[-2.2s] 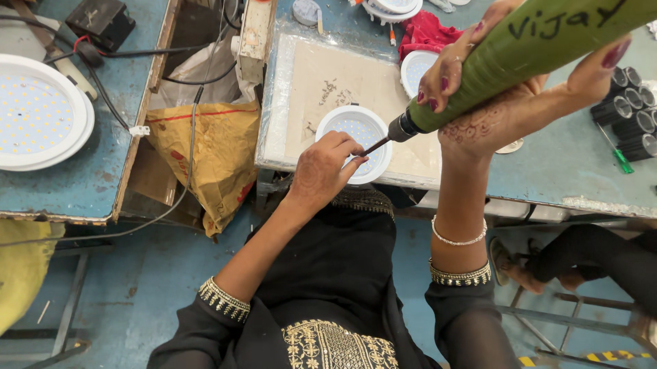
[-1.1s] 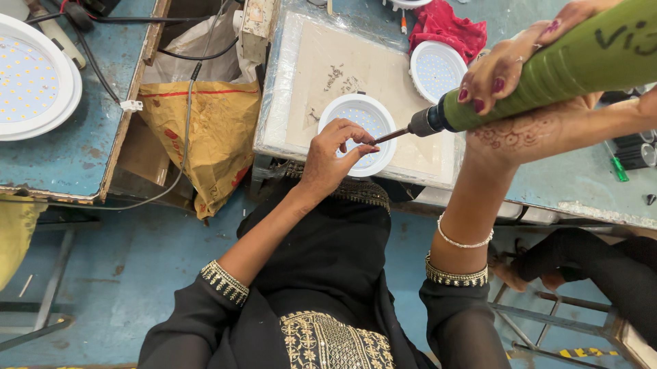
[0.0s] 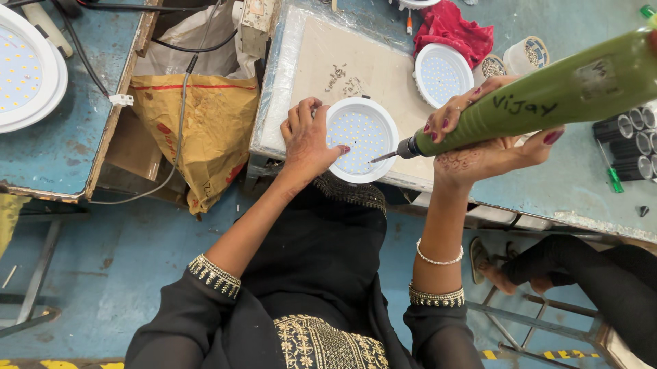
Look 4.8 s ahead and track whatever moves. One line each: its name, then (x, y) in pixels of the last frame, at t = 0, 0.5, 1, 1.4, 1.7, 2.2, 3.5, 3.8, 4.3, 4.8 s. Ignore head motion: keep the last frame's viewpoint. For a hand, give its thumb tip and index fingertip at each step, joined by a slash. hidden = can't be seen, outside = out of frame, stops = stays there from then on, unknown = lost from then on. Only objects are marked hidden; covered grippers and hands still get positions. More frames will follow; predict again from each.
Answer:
green electric screwdriver: (529, 105) (524, 115) (520, 131) (542, 116) (555, 119) (555, 111) (577, 113) (505, 123) (491, 124) (531, 129)
left hand: (349, 152)/(329, 110) (342, 124)/(326, 115) (336, 123)/(326, 114) (340, 125)/(328, 119) (337, 98)/(329, 94) (336, 84)/(340, 80) (354, 118)/(356, 111) (357, 190)/(361, 183) (377, 202)/(373, 177) (365, 186)/(366, 162)
right hand: (577, 139)/(488, 94) (559, 147)/(487, 102) (548, 166)/(484, 115) (585, 157)/(502, 106) (603, 162)/(511, 108) (592, 152)/(501, 106) (599, 158)/(512, 116) (559, 134)/(508, 111) (525, 105)/(508, 110) (585, 168)/(517, 119)

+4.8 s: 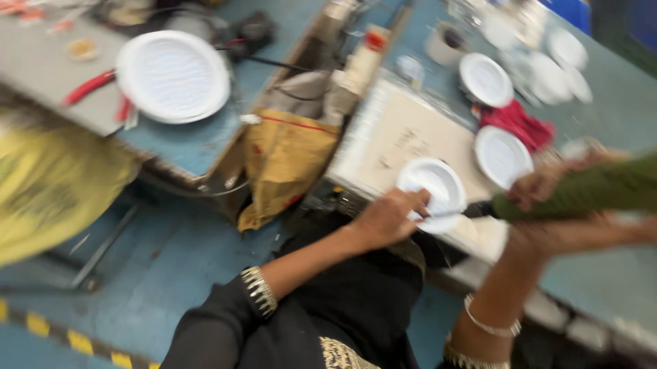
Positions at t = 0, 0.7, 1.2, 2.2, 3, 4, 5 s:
green electric screwdriver: (585, 193) (560, 158) (557, 158) (553, 164) (545, 168) (598, 170) outside
left hand: (419, 220)/(425, 198) (418, 162)/(403, 167) (418, 162)/(402, 169) (418, 162)/(404, 169) (417, 160)/(404, 167) (408, 130)/(410, 128) (424, 183)/(423, 174)
right hand: (639, 234)/(572, 182) (589, 189)/(514, 153) (583, 189)/(508, 154) (577, 194)/(506, 156) (573, 193)/(501, 159) (626, 207)/(547, 165) outside/(621, 159)

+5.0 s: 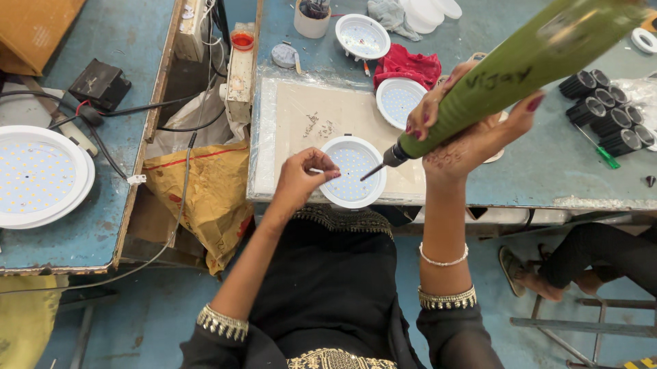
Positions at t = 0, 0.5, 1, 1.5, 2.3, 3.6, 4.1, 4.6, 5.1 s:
green electric screwdriver: (498, 80) (493, 80) (475, 80) (479, 78) (422, 74) (393, 78) (391, 76) (387, 73) (377, 70)
left hand: (333, 172)/(329, 164) (343, 188)/(324, 176) (348, 185)/(336, 171) (348, 177)/(329, 158) (316, 157)/(306, 160) (314, 157)/(309, 166) stops
right hand: (553, 103)/(452, 94) (567, 101)/(446, 91) (533, 98)/(431, 91) (534, 98)/(437, 88) (457, 92)/(389, 84) (421, 96)/(366, 85) (417, 94)/(363, 85) (410, 89)/(359, 81) (401, 84)/(351, 83)

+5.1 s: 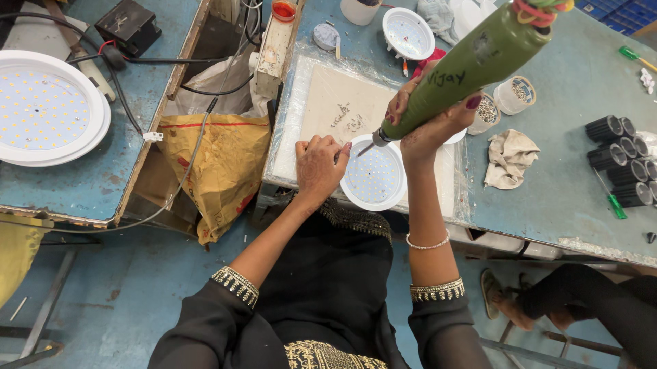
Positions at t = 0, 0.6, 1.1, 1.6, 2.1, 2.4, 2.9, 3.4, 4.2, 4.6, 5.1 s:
green electric screwdriver: (457, 75) (453, 77) (449, 78) (509, 80) (526, 91) (543, 91) (549, 90) (518, 94) (506, 95) (536, 90) (545, 91)
left hand: (351, 146)/(342, 155) (351, 146)/(341, 155) (351, 146)/(341, 156) (351, 148)/(341, 157) (362, 171)/(360, 153) (375, 184)/(372, 175) (377, 173)/(372, 152) (352, 148)/(337, 145) (353, 149)/(343, 152) (350, 147)/(341, 149) (343, 106)/(345, 103)
right hand: (483, 97)/(420, 82) (403, 84)/(416, 80) (400, 84)/(412, 83) (456, 78)/(470, 70) (473, 92)/(483, 86) (483, 95)/(492, 84) (488, 94)/(497, 87) (470, 93)/(479, 91) (463, 97)/(470, 95) (487, 89)/(502, 82) (492, 98)/(502, 91)

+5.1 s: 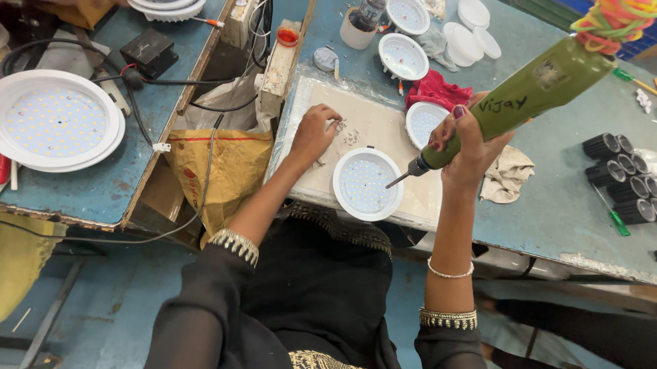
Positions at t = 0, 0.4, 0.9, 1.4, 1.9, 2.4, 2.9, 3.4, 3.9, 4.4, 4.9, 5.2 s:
green electric screwdriver: (508, 104) (502, 104) (516, 98) (504, 90) (518, 95) (507, 87) (489, 69) (459, 76) (446, 85) (439, 81) (436, 81) (435, 87)
left hand: (337, 124)/(339, 121) (346, 126)/(346, 124) (364, 137)/(357, 133) (376, 185)/(367, 165) (379, 185)/(367, 166) (376, 175)/(363, 154) (351, 162)/(339, 168) (349, 158)/(343, 167) stops
right hand: (462, 110)/(472, 105) (458, 111)/(468, 105) (473, 105)/(479, 99) (587, 107)/(479, 91) (598, 119)/(487, 91) (585, 108)/(478, 82) (539, 91)/(449, 78) (496, 93)/(424, 86) (478, 101)/(414, 92) (473, 98)/(410, 87) (471, 96)/(407, 83) (467, 101)/(406, 87)

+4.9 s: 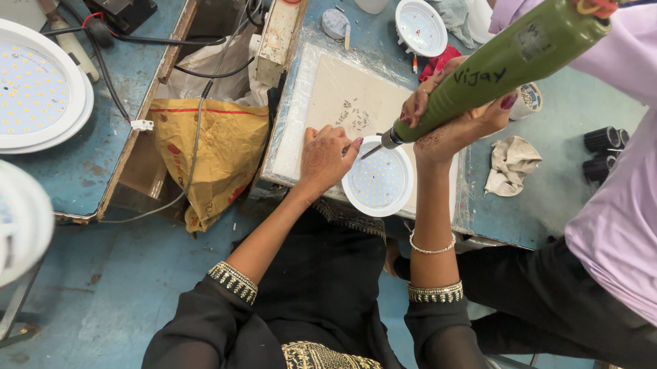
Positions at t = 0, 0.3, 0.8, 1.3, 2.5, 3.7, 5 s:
green electric screwdriver: (485, 75) (484, 82) (486, 77) (487, 78) (494, 94) (486, 86) (483, 100)
left hand: (362, 142)/(351, 153) (362, 143)/(352, 153) (362, 142)/(352, 152) (362, 141)/(351, 152) (361, 142)/(351, 153) (362, 140)/(351, 153) (15, 195)/outside
right hand: (524, 99)/(449, 71) (521, 105)/(447, 77) (517, 103)/(450, 79) (528, 107)/(453, 79) (527, 129)/(451, 96) (524, 122)/(453, 87) (528, 90)/(488, 90)

